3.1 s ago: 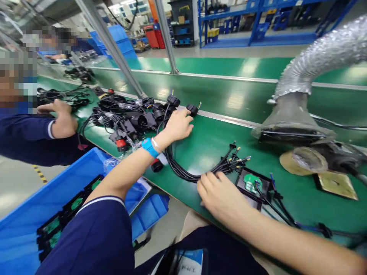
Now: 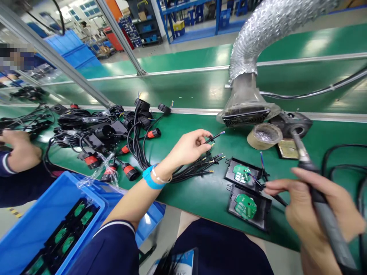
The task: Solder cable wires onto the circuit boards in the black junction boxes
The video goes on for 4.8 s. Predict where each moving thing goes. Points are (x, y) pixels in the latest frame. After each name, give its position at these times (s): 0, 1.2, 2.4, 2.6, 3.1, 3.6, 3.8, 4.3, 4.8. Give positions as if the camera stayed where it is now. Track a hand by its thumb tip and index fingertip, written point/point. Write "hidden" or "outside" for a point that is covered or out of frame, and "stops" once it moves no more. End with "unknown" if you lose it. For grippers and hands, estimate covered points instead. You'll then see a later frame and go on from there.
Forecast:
black junction box with green circuit board: (244, 174) (244, 174) (244, 174) (244, 174) (244, 174) (253, 165) (254, 167) (252, 165) (252, 165)
soldering iron: (317, 195) (285, 180) (256, 184) (277, 188) (273, 191) (282, 186) (281, 183) (280, 187) (277, 192)
black cable with stripped wire ends: (209, 141) (196, 165) (189, 171) (189, 171) (189, 193) (197, 180) (199, 174) (204, 166) (205, 166)
left hand: (213, 150)/(215, 142) (246, 163)/(239, 172) (240, 158)/(232, 164) (242, 166)/(232, 172) (233, 180)/(232, 177) (238, 168)/(239, 170) (240, 169)/(239, 172) (235, 170)/(240, 171) (237, 170)/(239, 173)
right hand: (286, 181)/(292, 171) (247, 169)/(265, 155) (234, 173)/(243, 167) (243, 174)/(259, 166) (243, 183)/(248, 176) (260, 188)/(255, 179) (266, 186)/(259, 179) unknown

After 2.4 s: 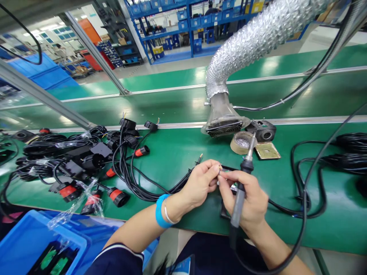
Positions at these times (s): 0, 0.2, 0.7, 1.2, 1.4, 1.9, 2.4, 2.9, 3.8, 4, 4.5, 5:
black junction box with green circuit board: (231, 179) (231, 179) (231, 179) (238, 170) stops
soldering iron: (241, 187) (258, 188) (257, 192) (265, 188) (264, 187) (265, 194) (266, 203) (267, 201) (266, 205) (270, 206) (270, 206) (270, 202)
black cable with stripped wire ends: (182, 186) (182, 185) (185, 208) (190, 192) (193, 186) (196, 177) stops
left hand: (225, 166)/(220, 172) (228, 172)/(221, 180) (223, 187)/(222, 184) (227, 174)/(228, 177) (229, 175)/(229, 178) (225, 176)/(230, 177) (226, 177)/(228, 179) (226, 177)/(229, 179) (226, 175)/(231, 176) stops
right hand: (223, 180)/(229, 174) (230, 180)/(242, 170) (233, 189)/(236, 181) (249, 190)/(243, 183) (253, 188)/(246, 182) unknown

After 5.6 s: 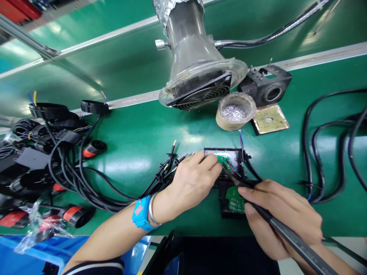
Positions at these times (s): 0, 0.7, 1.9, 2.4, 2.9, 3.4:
soldering iron: (271, 220) (273, 223) (268, 226) (277, 229) (300, 231) (261, 195)
right hand: (252, 202)/(241, 193) (253, 204)/(244, 199) (253, 206)/(243, 201) (259, 208)/(251, 203) (279, 217)/(273, 207) (240, 176)/(237, 165)

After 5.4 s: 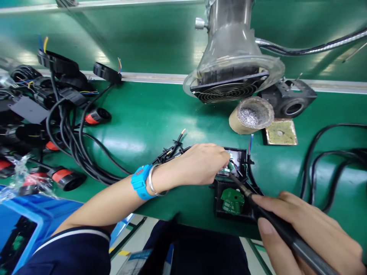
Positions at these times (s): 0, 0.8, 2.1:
soldering iron: (281, 227) (280, 211) (273, 216)
right hand: (270, 215)/(258, 201) (262, 202)/(247, 192) (257, 204)/(249, 196)

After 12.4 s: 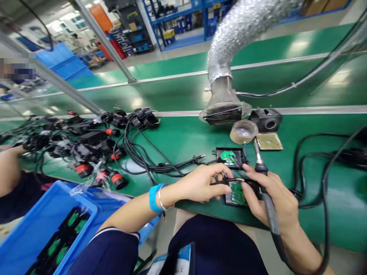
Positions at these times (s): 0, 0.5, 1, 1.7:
soldering iron: (267, 195) (274, 203) (255, 204) (265, 224)
black cable with stripped wire ends: (217, 183) (221, 181) (224, 182) (224, 208)
left hand: (236, 191)/(235, 181) (239, 186)/(237, 184) (231, 176)/(227, 179) (234, 218)/(231, 218)
right hand: (243, 184)/(245, 172) (242, 190)/(255, 181) (230, 184)/(240, 185) (240, 215)/(246, 209)

